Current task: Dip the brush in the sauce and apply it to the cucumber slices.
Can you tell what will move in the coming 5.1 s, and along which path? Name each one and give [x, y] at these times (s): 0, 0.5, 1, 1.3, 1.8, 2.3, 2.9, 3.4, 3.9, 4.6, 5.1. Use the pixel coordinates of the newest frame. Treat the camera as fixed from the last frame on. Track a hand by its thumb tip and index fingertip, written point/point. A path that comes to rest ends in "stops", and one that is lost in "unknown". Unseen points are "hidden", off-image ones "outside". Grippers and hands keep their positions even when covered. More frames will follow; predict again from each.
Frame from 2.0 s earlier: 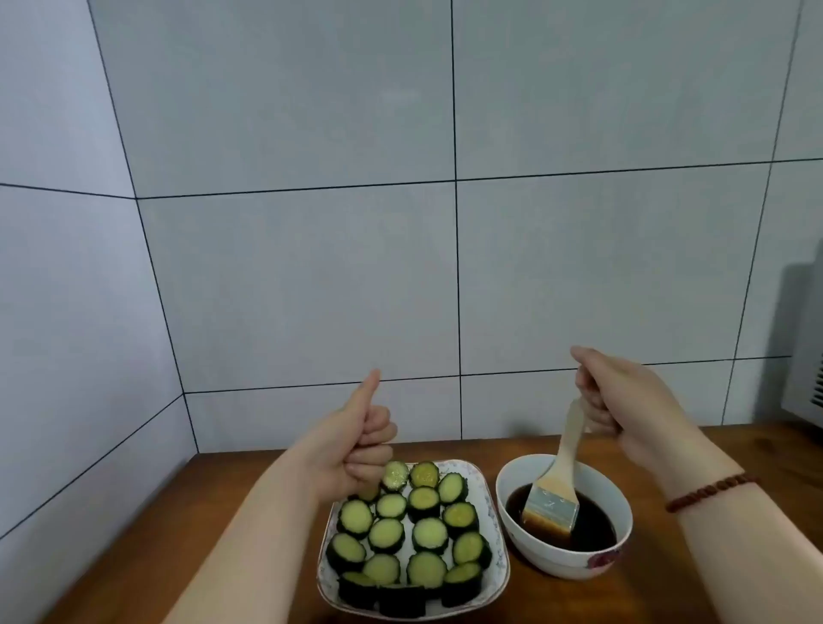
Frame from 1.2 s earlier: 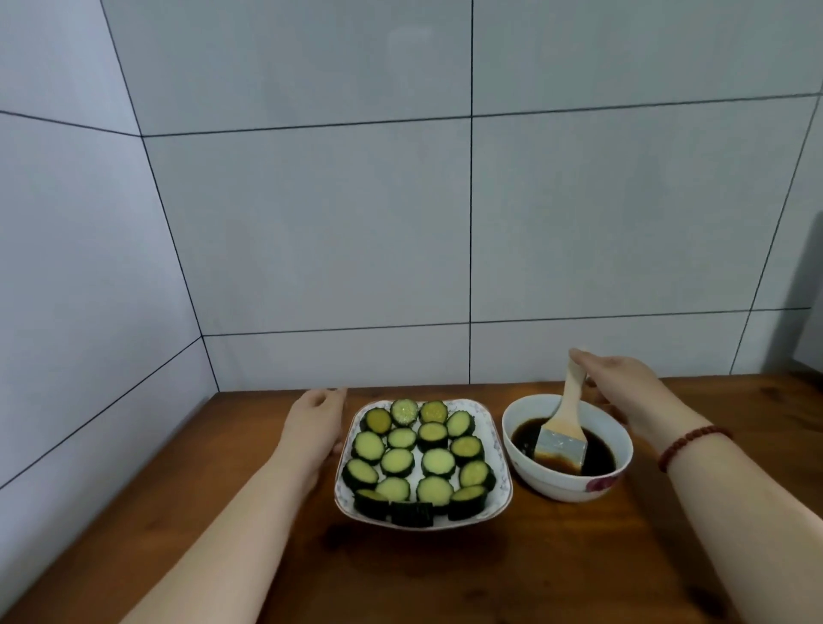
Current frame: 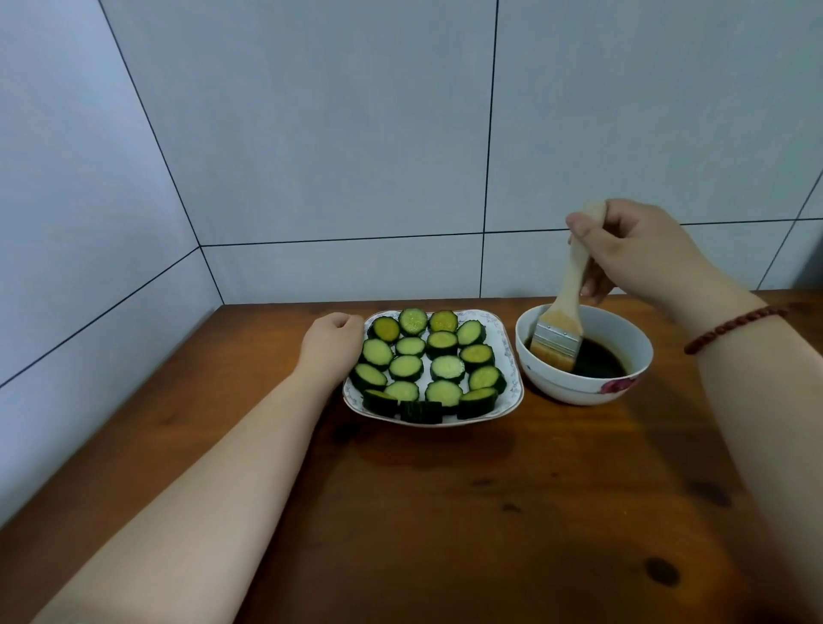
wooden basting brush: [570, 291] [594, 258] [577, 277] [573, 278] [579, 264] [585, 225] [449, 289] [459, 294] [461, 286] [471, 257] [466, 287]
left hand: [353, 325]/[351, 335] [351, 331]/[369, 328] [345, 332]/[364, 323] [346, 331]/[365, 326] [343, 334]/[364, 343] [344, 339]/[374, 340] [347, 347]/[381, 345] [347, 348]/[381, 346] [346, 348]/[377, 350] [346, 350]/[368, 354] [347, 350]/[366, 355]
right hand: [568, 215]/[573, 243] [606, 174]/[604, 205] [583, 188]/[589, 223] [579, 196]/[585, 227] [595, 178]/[598, 210] [644, 145]/[633, 166] [489, 245]/[482, 262] [490, 244]/[487, 263] [496, 243]/[488, 255] [511, 214]/[503, 224] [506, 243]/[499, 254]

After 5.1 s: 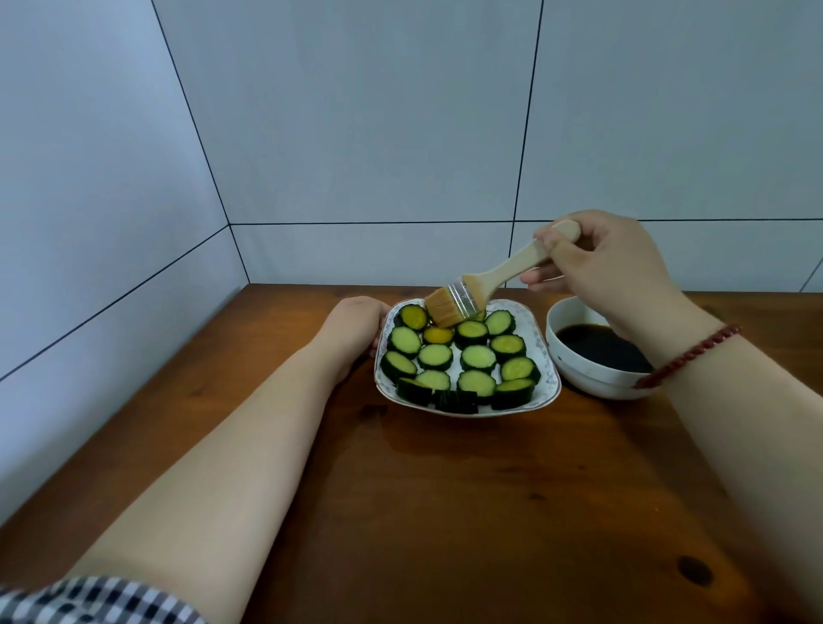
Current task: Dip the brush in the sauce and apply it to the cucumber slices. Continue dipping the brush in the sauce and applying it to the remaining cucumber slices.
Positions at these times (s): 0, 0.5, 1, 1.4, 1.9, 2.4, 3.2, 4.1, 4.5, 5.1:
wooden basting brush: [499, 274] [486, 281] [584, 224] [632, 265] [617, 274] [598, 223] [533, 274] [595, 235] [673, 218] [623, 251]
left hand: [373, 333]/[391, 339] [371, 334]/[392, 340] [377, 334]/[401, 323] [378, 334]/[392, 341] stops
right hand: [543, 231]/[535, 241] [529, 238]/[520, 247] [648, 150]/[633, 176] [647, 158]/[664, 200] [626, 182]/[632, 216] [668, 129]/[651, 165] [574, 198]/[576, 227] [646, 148]/[645, 181] [737, 84]/[722, 141] [656, 145]/[661, 186]

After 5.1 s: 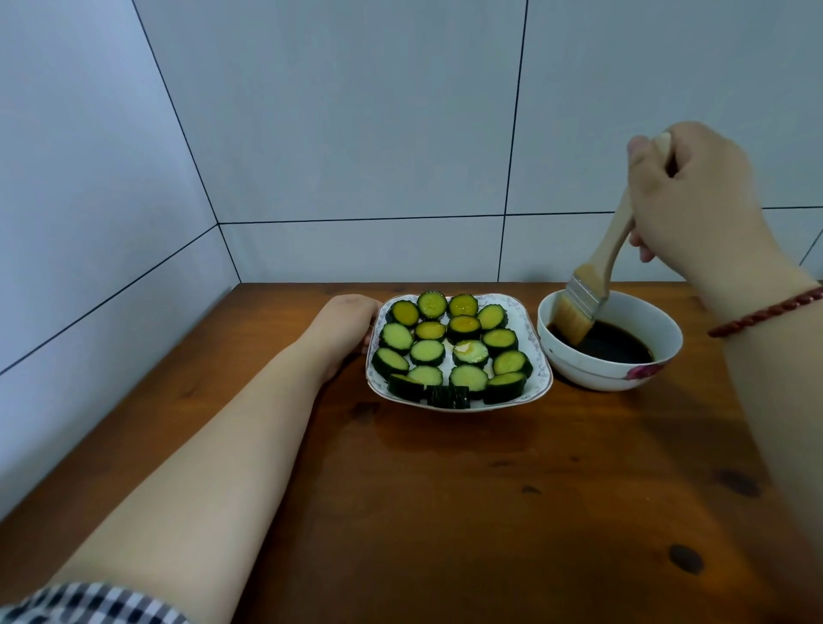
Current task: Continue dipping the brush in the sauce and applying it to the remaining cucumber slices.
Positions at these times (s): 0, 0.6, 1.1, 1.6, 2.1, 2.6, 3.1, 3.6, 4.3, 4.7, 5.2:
wooden basting brush: [612, 242] [649, 189] [461, 286] [472, 281] [483, 282] [445, 278] [467, 295] [449, 274] [486, 278] [451, 285] [456, 294]
left hand: [371, 323]/[387, 334] [371, 320]/[395, 322] [370, 324]/[402, 319] [370, 324]/[404, 322] [370, 324]/[401, 322] [371, 324]/[393, 326] [368, 326]/[401, 322] [369, 328]/[404, 324] [368, 325]/[393, 325] stops
right hand: [642, 135]/[648, 176] [754, 61]/[717, 123] [506, 217]/[498, 245] [518, 215]/[511, 241] [527, 225]/[516, 247] [473, 235]/[473, 249] [473, 243]/[489, 252] [478, 222]/[491, 235] [488, 213]/[505, 225] [466, 235]/[482, 247] [472, 233]/[485, 248]

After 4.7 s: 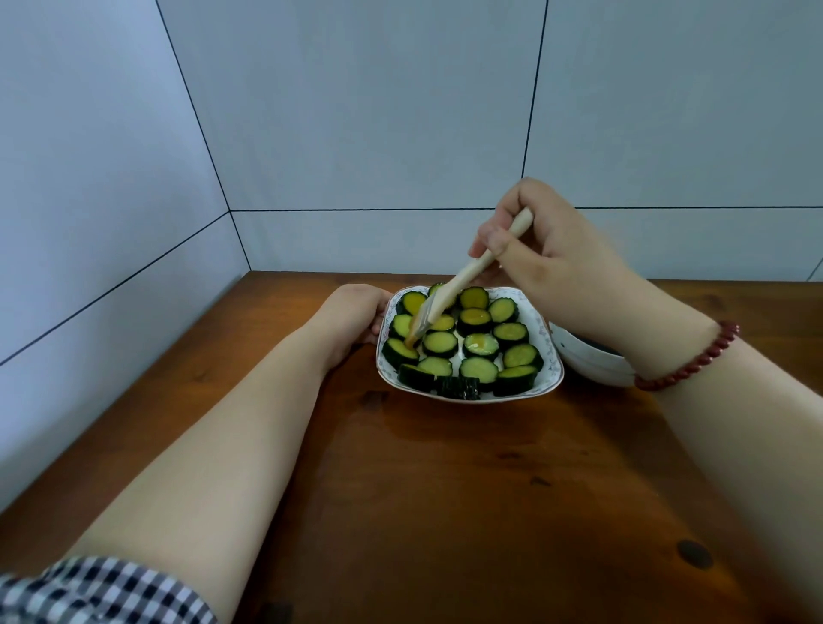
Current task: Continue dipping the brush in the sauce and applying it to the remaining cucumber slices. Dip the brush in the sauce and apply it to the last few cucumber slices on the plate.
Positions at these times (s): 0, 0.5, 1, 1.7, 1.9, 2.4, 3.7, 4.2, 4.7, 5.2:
wooden basting brush: [465, 275] [470, 285] [456, 277] [505, 267] [494, 271] [484, 277] [571, 209] [645, 269] [617, 248] [667, 202]
right hand: [482, 225]/[499, 238] [488, 223]/[501, 238] [483, 225]/[495, 242] [505, 193]/[515, 206] [503, 199]/[510, 210] [484, 217]/[492, 223] [634, 105]/[636, 103] [658, 172]/[639, 175] [670, 144]/[650, 134] [769, 78]/[749, 66]

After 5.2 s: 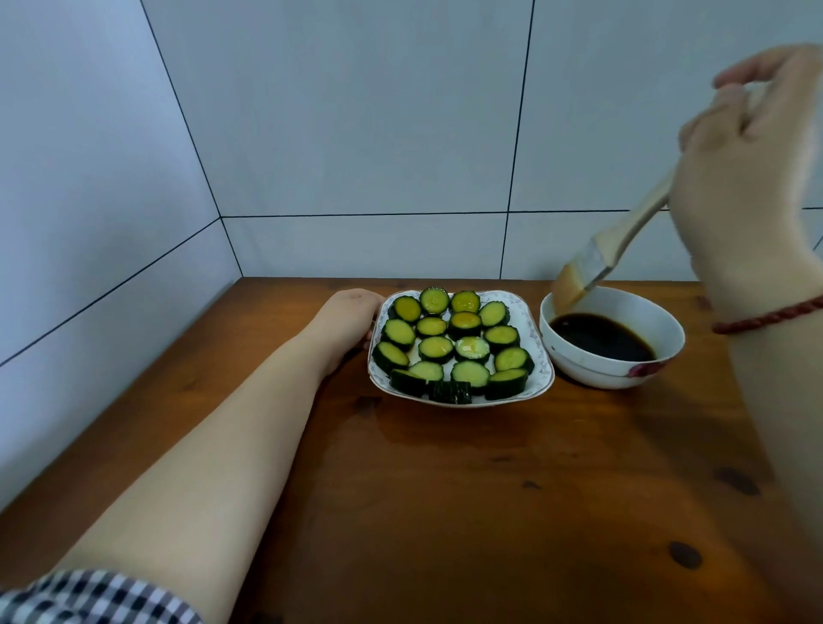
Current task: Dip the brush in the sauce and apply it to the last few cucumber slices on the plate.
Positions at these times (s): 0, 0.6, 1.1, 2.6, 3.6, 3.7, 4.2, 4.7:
wooden basting brush: [651, 206] [563, 264] [548, 276] [617, 213] [581, 258] [589, 250] [619, 208] [472, 261]
right hand: [746, 85]/[726, 74] [594, 172]/[581, 165] [575, 180]/[557, 177] [692, 113]/[676, 93] [585, 175]/[591, 204] [599, 163]/[599, 194] [645, 103]/[636, 140] [509, 202]/[504, 220]

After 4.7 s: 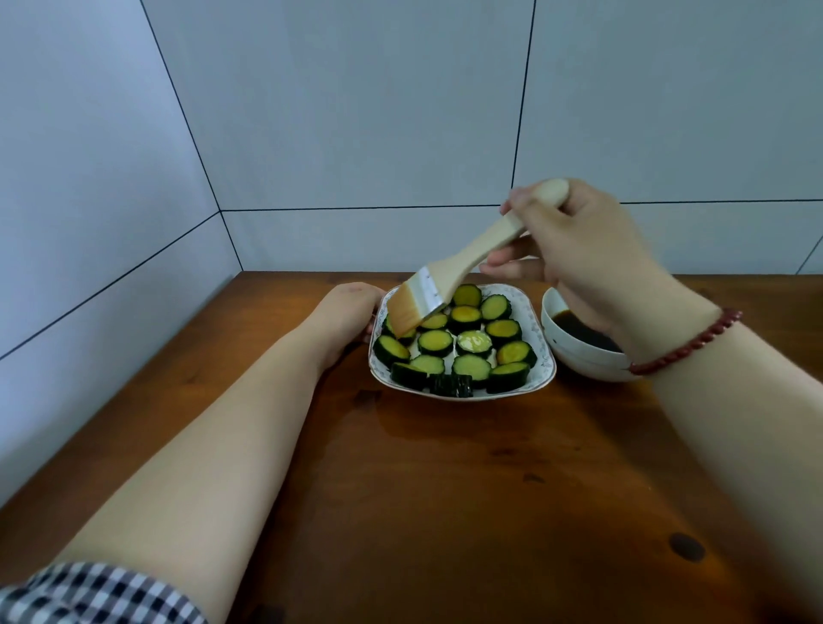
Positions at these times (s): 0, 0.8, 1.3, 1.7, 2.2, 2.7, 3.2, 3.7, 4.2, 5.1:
wooden basting brush: [473, 253] [469, 283] [484, 273] [492, 262] [461, 277] [491, 267] [490, 258] [475, 278] [477, 286] [521, 263]
left hand: [381, 308]/[398, 308] [378, 310]/[396, 305] [378, 310]/[394, 305] [380, 309]/[392, 308] [377, 309]/[395, 305] [381, 311]/[383, 315] [379, 311]/[387, 312] [377, 313]/[391, 313] [379, 311]/[383, 316] [381, 309]/[396, 307]
right hand: [511, 193]/[506, 212] [505, 235]/[501, 250] [519, 222]/[512, 236] [500, 195]/[507, 223] [461, 213]/[463, 235] [510, 200]/[510, 221] [526, 183]/[520, 211] [508, 208]/[503, 232] [511, 212]/[505, 239] [567, 197]/[555, 220]

